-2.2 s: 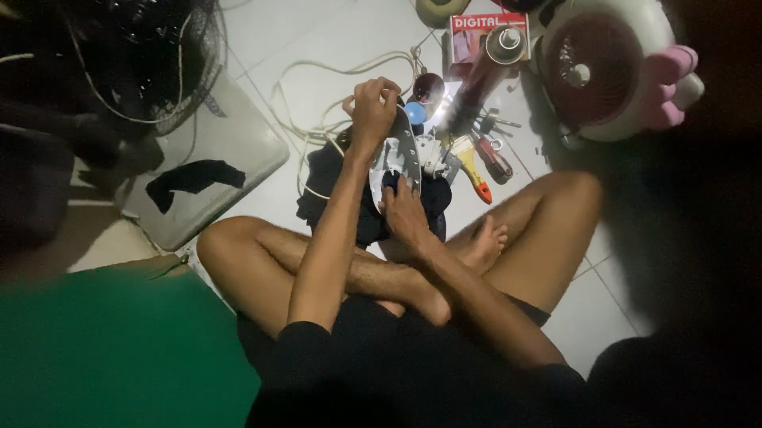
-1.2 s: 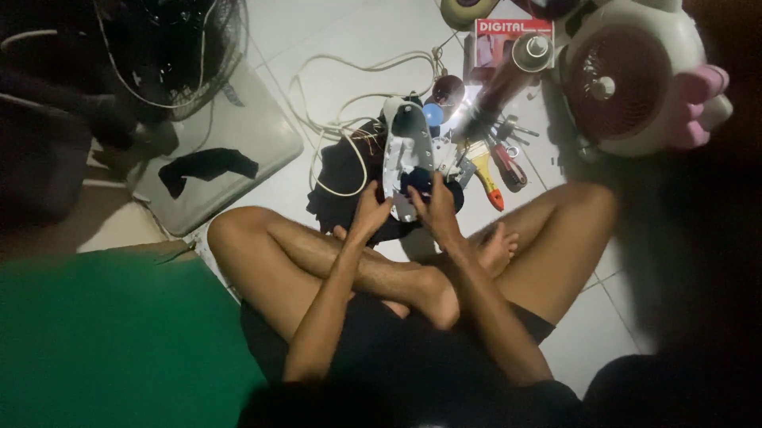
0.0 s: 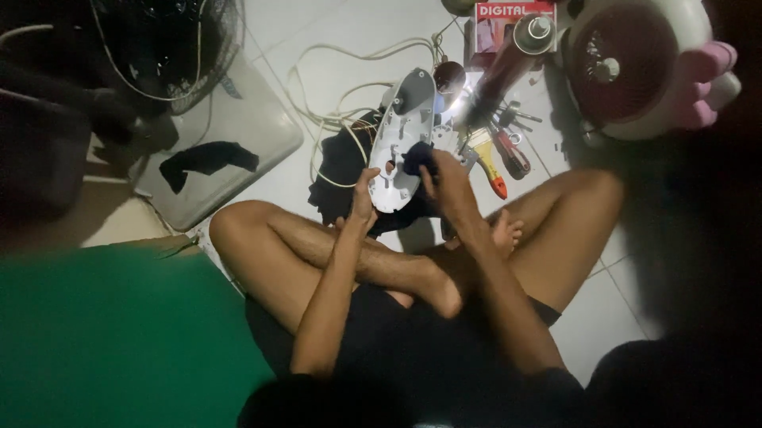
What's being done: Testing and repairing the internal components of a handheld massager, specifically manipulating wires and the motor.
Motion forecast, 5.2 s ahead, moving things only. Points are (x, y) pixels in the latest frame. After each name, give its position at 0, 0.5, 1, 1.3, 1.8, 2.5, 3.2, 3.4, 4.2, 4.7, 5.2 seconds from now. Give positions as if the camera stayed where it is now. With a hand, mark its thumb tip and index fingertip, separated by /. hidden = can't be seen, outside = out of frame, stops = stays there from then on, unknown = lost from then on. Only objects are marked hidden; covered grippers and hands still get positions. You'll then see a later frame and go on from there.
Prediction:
white oval plastic housing: (402, 140) (403, 143) (400, 136) (382, 134) (395, 137) (392, 134) (392, 132) (393, 135) (387, 141) (396, 140) (394, 138)
small dark navy cloth: (420, 160) (396, 181) (396, 198) (443, 166) (445, 184) (439, 181) (437, 180) (447, 181) (422, 137) (440, 181) (443, 182)
left hand: (384, 167)/(388, 167) (381, 172)/(384, 171) (370, 171)/(382, 173) (366, 164)/(379, 162) (391, 170)/(387, 164) (388, 155)/(398, 160) (380, 160)/(387, 160) (385, 161)/(388, 160) (379, 161)/(383, 164) (389, 162)/(394, 164) (398, 163)/(400, 162)
right hand: (418, 169)/(426, 161) (393, 194)/(393, 189) (410, 192)/(408, 186) (432, 164)/(429, 161) (436, 153)/(406, 159) (445, 150)/(432, 168) (423, 167)/(424, 180) (449, 161)/(450, 169) (405, 139)/(404, 128) (429, 165)/(414, 173) (429, 171)/(420, 178)

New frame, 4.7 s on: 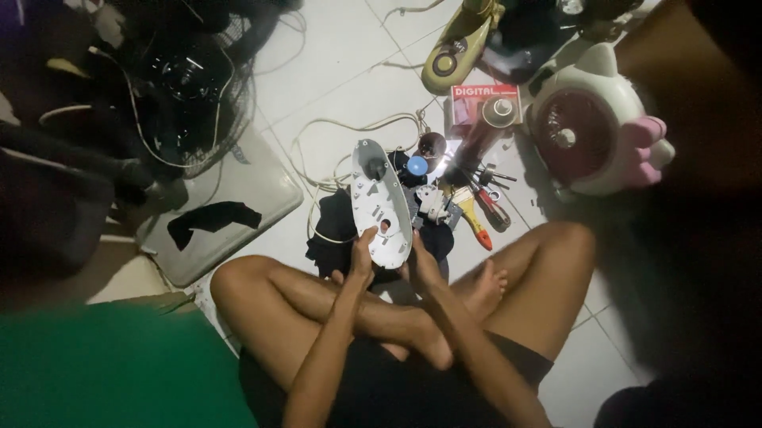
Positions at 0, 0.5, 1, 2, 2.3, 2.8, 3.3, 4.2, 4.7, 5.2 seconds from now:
white oval plastic housing: (381, 204) (378, 202) (373, 204) (386, 210) (390, 210) (399, 209) (401, 199) (404, 208) stops
small dark navy cloth: (423, 240) (426, 241) (419, 243) (425, 243) (426, 242) (437, 226) (407, 238) (395, 257) (374, 264) (410, 264)
left hand: (375, 225)/(380, 226) (382, 225)/(385, 224) (366, 222)/(375, 221) (374, 227)/(369, 225) (378, 227)/(367, 224) (381, 229)/(370, 221) (392, 230)/(404, 229) (386, 263)/(383, 250) (348, 239)/(341, 227) (393, 259)/(384, 273)
right hand: (411, 226)/(398, 233) (412, 232)/(405, 238) (399, 246)/(403, 251) (412, 252)/(422, 250) (418, 248)/(426, 238) (442, 228)/(438, 218) (402, 252)/(406, 235) (385, 258)/(390, 248) (384, 281)/(386, 266) (448, 255)/(441, 247)

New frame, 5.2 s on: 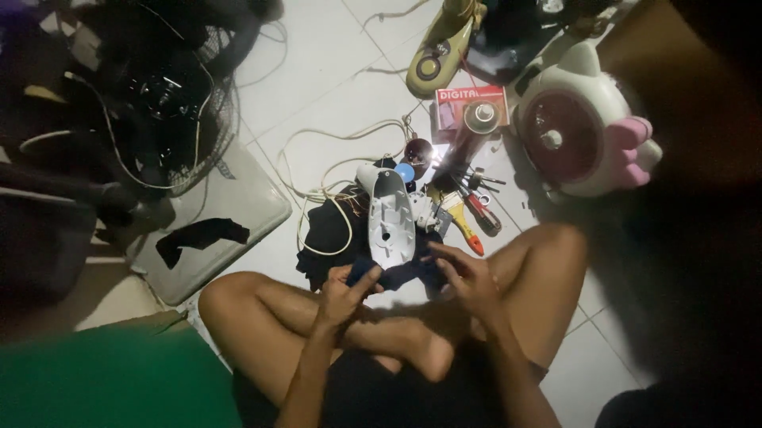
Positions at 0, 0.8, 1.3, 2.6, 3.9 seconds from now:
small dark navy cloth: (399, 272) (408, 252) (436, 262) (368, 262) (367, 256)
left hand: (382, 267)/(374, 281) (410, 271)/(406, 253) (435, 298)/(435, 284) (316, 232)/(367, 193) (338, 250)/(384, 226)
right hand: (436, 262)/(429, 254) (415, 266)/(399, 221) (481, 218)/(439, 172) (357, 259)/(354, 250) (358, 245)/(362, 240)

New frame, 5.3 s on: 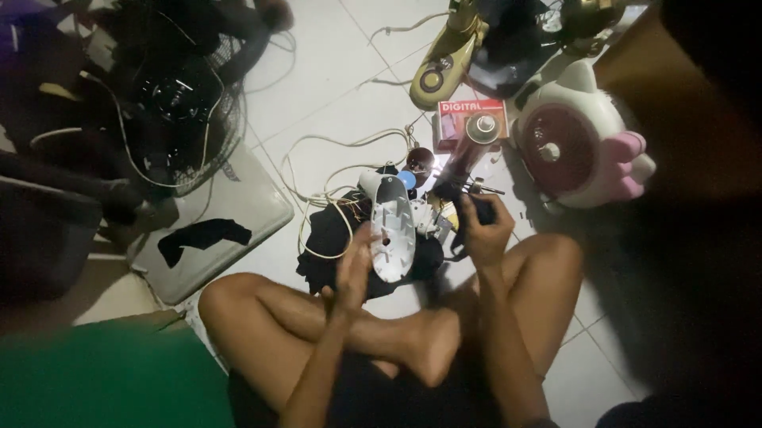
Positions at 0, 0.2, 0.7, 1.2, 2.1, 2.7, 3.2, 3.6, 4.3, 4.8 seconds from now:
white oval plastic housing: (393, 228) (396, 227) (392, 233) (318, 218) (278, 226) (305, 225) (350, 239) (351, 242) (337, 230) (340, 229)
small dark navy cloth: (474, 216) (466, 221) (448, 235) (441, 241) (419, 263) stops
round blue knob: (406, 180) (406, 180) (406, 180) (406, 180) (406, 180) (401, 184) (401, 196) (409, 181) (407, 193) (462, 198)
dark wired motor mechanism: hidden hidden hidden hidden hidden hidden hidden hidden (409, 207) (465, 215)
left hand: (361, 241)/(360, 220) (382, 224)/(370, 217) (361, 211)/(376, 207) (287, 210)/(303, 205) (275, 214)/(293, 212) (270, 219)/(287, 220) (348, 228)/(346, 222) (340, 223)/(342, 220) (324, 214)/(324, 213) (330, 216)/(328, 214)
right hand: (465, 199)/(470, 202) (466, 217)/(464, 219) (455, 220)/(450, 218) (441, 226)/(439, 231) (402, 199)/(400, 190) (390, 200)/(395, 178) (398, 206)/(409, 179) (405, 206)/(413, 182) (400, 202)/(413, 182) (442, 204)/(456, 188)

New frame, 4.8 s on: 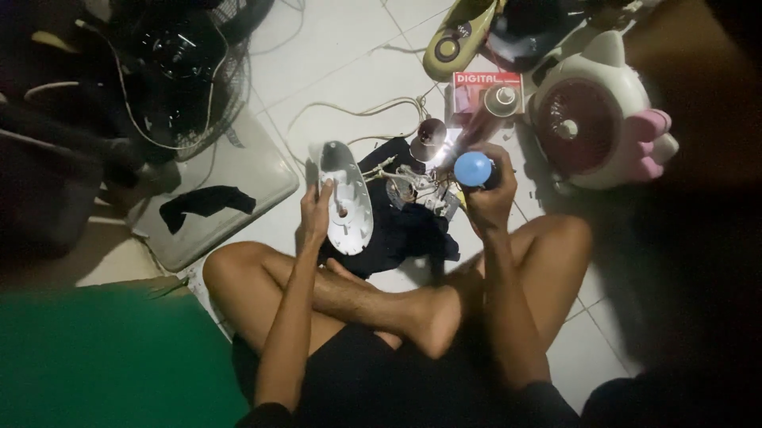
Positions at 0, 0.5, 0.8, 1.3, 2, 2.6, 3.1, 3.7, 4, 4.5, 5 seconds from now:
white oval plastic housing: (345, 197) (358, 206) (368, 204) (374, 198) stops
round blue knob: (473, 169) (448, 197) (434, 196) (414, 218) (405, 211) (406, 211) (403, 212) (411, 206) (406, 209) (397, 209) (334, 155)
dark wired motor mechanism: (475, 187) (449, 216) (442, 216) (435, 231) (425, 217) (421, 213) (427, 212) (429, 224) (430, 224) (426, 223) (455, 256)
left hand: (335, 184)/(333, 183) (349, 189)/(339, 188) (364, 201)/(346, 182) (429, 220)/(433, 202) (394, 188)/(411, 198) (401, 198)/(408, 190) (410, 208)/(420, 195) (426, 210)/(430, 198) (427, 196)/(423, 208) (417, 194)/(414, 214) (338, 157)/(351, 168)
right hand: (451, 175)/(468, 157) (430, 223)/(444, 192) (424, 226)/(444, 198) (412, 249)/(431, 215) (416, 233)/(433, 186) (415, 236)/(426, 195) (425, 218)/(424, 215) (416, 244)/(429, 212) (414, 240)/(429, 221) (413, 236)/(426, 221) (435, 270)/(452, 250)

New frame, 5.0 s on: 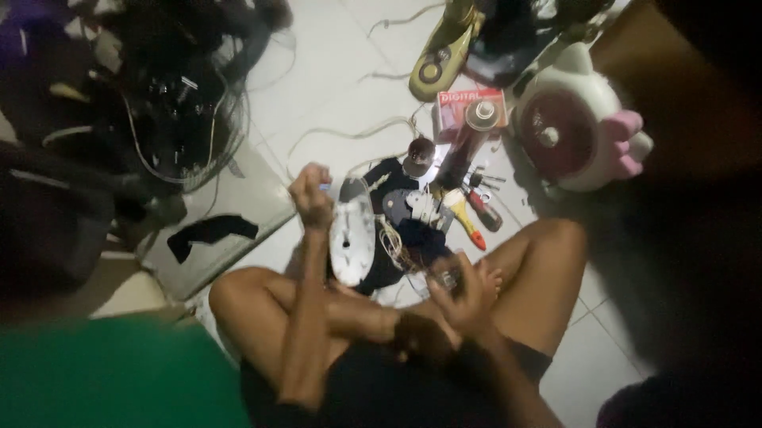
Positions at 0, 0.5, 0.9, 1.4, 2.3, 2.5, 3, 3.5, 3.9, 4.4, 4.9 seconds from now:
round blue knob: (323, 187) (390, 221) (401, 223) (392, 229) (401, 231) (394, 236) (378, 247) (374, 241) (373, 240) (377, 246) (382, 241)
dark wired motor mechanism: (446, 277) (438, 246) (440, 241) (430, 243) (428, 244) (424, 240) (420, 243) (409, 237) (407, 235) (403, 234) (433, 234)
left hand: (326, 189)/(339, 198) (375, 198)/(403, 209) (392, 216)/(414, 215) (384, 219)/(391, 198) (391, 225)/(411, 211) (386, 236)/(404, 226) (407, 242)/(405, 236) (395, 226)/(395, 226) (387, 225)/(390, 225) (373, 220)/(382, 214) (374, 237)/(386, 204)
right hand: (427, 293)/(444, 271) (421, 254)/(435, 237) (423, 250)/(433, 228) (415, 247)/(425, 231) (404, 245)/(412, 229) (404, 251)/(420, 213) (401, 262)/(410, 214) (396, 256)/(407, 211) (398, 250)/(408, 208) (405, 247)/(417, 212) (424, 246)/(427, 228)

